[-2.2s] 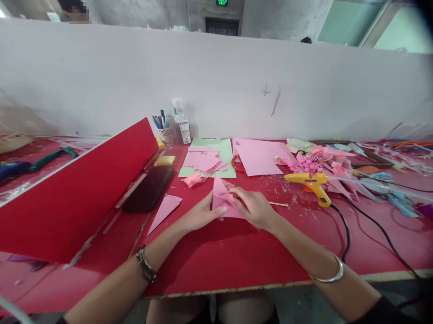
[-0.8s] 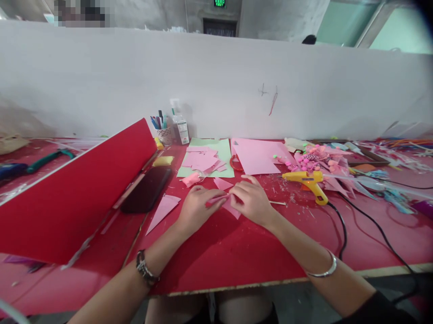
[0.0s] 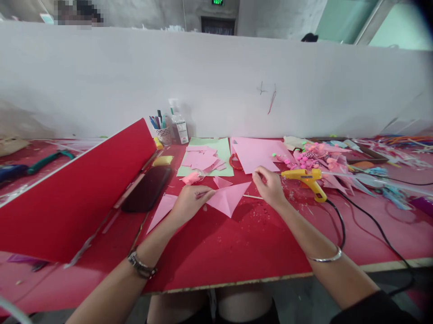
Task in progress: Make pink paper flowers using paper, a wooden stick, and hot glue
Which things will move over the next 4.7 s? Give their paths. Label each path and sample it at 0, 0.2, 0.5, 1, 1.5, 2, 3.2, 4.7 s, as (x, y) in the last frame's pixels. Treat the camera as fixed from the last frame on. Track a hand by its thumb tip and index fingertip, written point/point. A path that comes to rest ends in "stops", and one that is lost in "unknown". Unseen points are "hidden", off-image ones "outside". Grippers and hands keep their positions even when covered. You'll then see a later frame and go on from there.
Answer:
folded pink paper sheet: (228, 198) (228, 198) (224, 207) (234, 177) (221, 192) (218, 191) (226, 189) (225, 184)
left hand: (215, 193)/(212, 203) (215, 193)/(214, 200) (214, 197)/(216, 200) (194, 184)/(196, 187) (218, 197)/(219, 187) (218, 194)/(220, 188) (213, 193)/(213, 204) (222, 193)/(222, 204)
right hand: (253, 176)/(251, 181) (241, 186)/(240, 191) (232, 193)/(232, 200) (249, 174)/(248, 180) (230, 196)/(225, 183) (226, 209)/(221, 192) (241, 183)/(239, 182) (229, 194)/(226, 196)

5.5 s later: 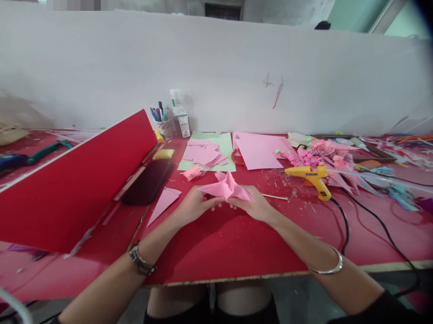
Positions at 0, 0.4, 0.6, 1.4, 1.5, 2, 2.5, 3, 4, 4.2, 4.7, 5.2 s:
folded pink paper sheet: (227, 187) (229, 194) (227, 192) (225, 190) (224, 190) (222, 191) (220, 191) (222, 185) (229, 198) stops
left hand: (225, 198)/(222, 204) (225, 203)/(226, 208) (222, 199)/(224, 206) (224, 193)/(221, 201) (224, 194)/(220, 203) (225, 194)/(225, 198) (221, 190)/(217, 201) (220, 191)/(214, 205) (224, 196)/(214, 210) (222, 195)/(214, 210) (220, 195)/(211, 212) (223, 200)/(214, 216)
right hand: (228, 201)/(228, 203) (227, 210)/(225, 209) (228, 201)/(226, 201) (230, 193)/(223, 188) (232, 188)/(225, 189) (230, 192)/(233, 190) (230, 191)/(231, 193) (229, 191)/(232, 199) (227, 198)/(224, 203) (229, 196)/(230, 206) (230, 197)/(239, 207) (229, 198)/(240, 208)

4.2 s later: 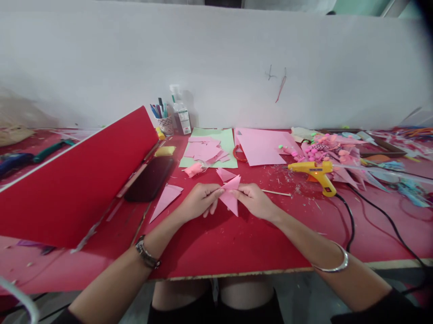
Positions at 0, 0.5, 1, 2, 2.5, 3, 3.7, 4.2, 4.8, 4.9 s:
left hand: (223, 191)/(215, 206) (221, 192)/(213, 209) (224, 196)/(216, 213) (221, 188)/(216, 206) (220, 189)/(215, 204) (224, 192)/(223, 206) (226, 193)/(221, 213) (220, 187)/(214, 202) (229, 198)/(230, 209) (230, 199)/(229, 209)
right hand: (231, 192)/(231, 203) (231, 193)/(241, 203) (230, 195)/(241, 205) (228, 216)/(223, 181) (231, 198)/(223, 191) (231, 191)/(232, 195) (230, 190)/(236, 199) (235, 191)/(224, 186) (232, 191)/(235, 187) (231, 192)/(233, 183)

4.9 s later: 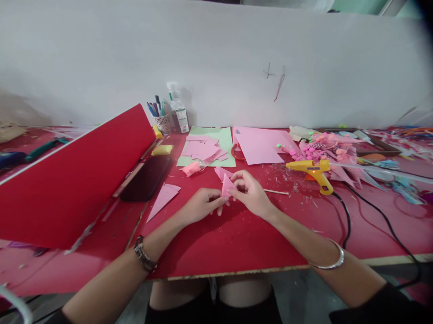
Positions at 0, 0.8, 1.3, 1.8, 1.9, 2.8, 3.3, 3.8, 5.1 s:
folded pink paper sheet: (227, 186) (228, 189) (226, 188) (219, 202) (219, 203) (229, 190) (223, 188) (225, 191) (223, 185)
left hand: (228, 198)/(227, 208) (228, 199)/(225, 209) (226, 198)/(227, 207) (229, 201)/(223, 213) (228, 200)/(219, 209) (225, 194)/(218, 209) (223, 192)/(217, 202) (226, 196)/(220, 205) (213, 179)/(207, 191)
right hand: (229, 191)/(232, 182) (227, 193)/(233, 204) (227, 194)/(230, 208) (222, 208)/(227, 226) (222, 210)/(228, 228) (229, 187)/(233, 198) (229, 192)/(228, 199) (228, 196)/(228, 202) (228, 193)/(222, 203)

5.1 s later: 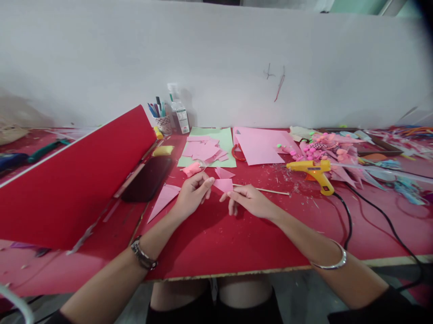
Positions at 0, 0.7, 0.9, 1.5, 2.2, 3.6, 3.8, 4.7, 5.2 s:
folded pink paper sheet: (224, 185) (228, 191) (226, 186) (227, 185) (218, 181) (215, 182) (216, 183) (220, 186) (218, 191)
thin wooden stick: (258, 189) (258, 189) (258, 189) (258, 189) (258, 189) (273, 195) (251, 187) (247, 190) (248, 191)
left hand: (214, 179)/(208, 192) (222, 189)/(215, 201) (220, 186)/(214, 198) (217, 183)/(224, 194) (218, 184)/(217, 188) (217, 184)/(218, 186) (218, 185)/(219, 190) (223, 192)/(222, 196) (224, 196)/(232, 200)
right hand: (229, 193)/(223, 204) (233, 185)/(233, 197) (232, 186)/(225, 193) (237, 187)/(236, 188) (237, 186)/(234, 179) (234, 189)/(229, 188) (232, 191)/(226, 193) (229, 194)/(228, 194) (228, 197)/(226, 197)

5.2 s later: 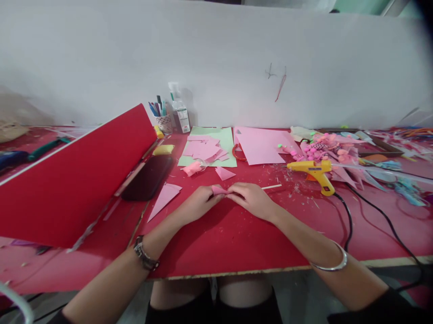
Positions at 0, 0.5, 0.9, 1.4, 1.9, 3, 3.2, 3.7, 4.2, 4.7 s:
folded pink paper sheet: (219, 190) (217, 189) (218, 190) (220, 194) (219, 193) (220, 192) (224, 198) (221, 196) (222, 198) (222, 193)
thin wooden stick: (249, 191) (252, 195) (252, 195) (248, 197) (249, 197) (253, 196) (255, 202) (253, 198) (257, 200) (256, 193)
left hand: (224, 195)/(232, 200) (222, 193)/(217, 204) (222, 194)/(217, 204) (226, 201)/(227, 205) (224, 197)/(217, 215) (225, 193)/(220, 211) (228, 200)/(221, 213) (228, 198)/(220, 215) (228, 200)/(218, 215) (223, 190)/(221, 209)
right hand: (229, 196)/(227, 197) (227, 200)/(228, 198) (226, 201)/(227, 199) (228, 198)/(229, 204) (228, 199)/(227, 204) (228, 201)/(232, 203) (230, 203)/(234, 213) (228, 202)/(230, 206) (229, 202)/(233, 209) (228, 199)/(228, 200)

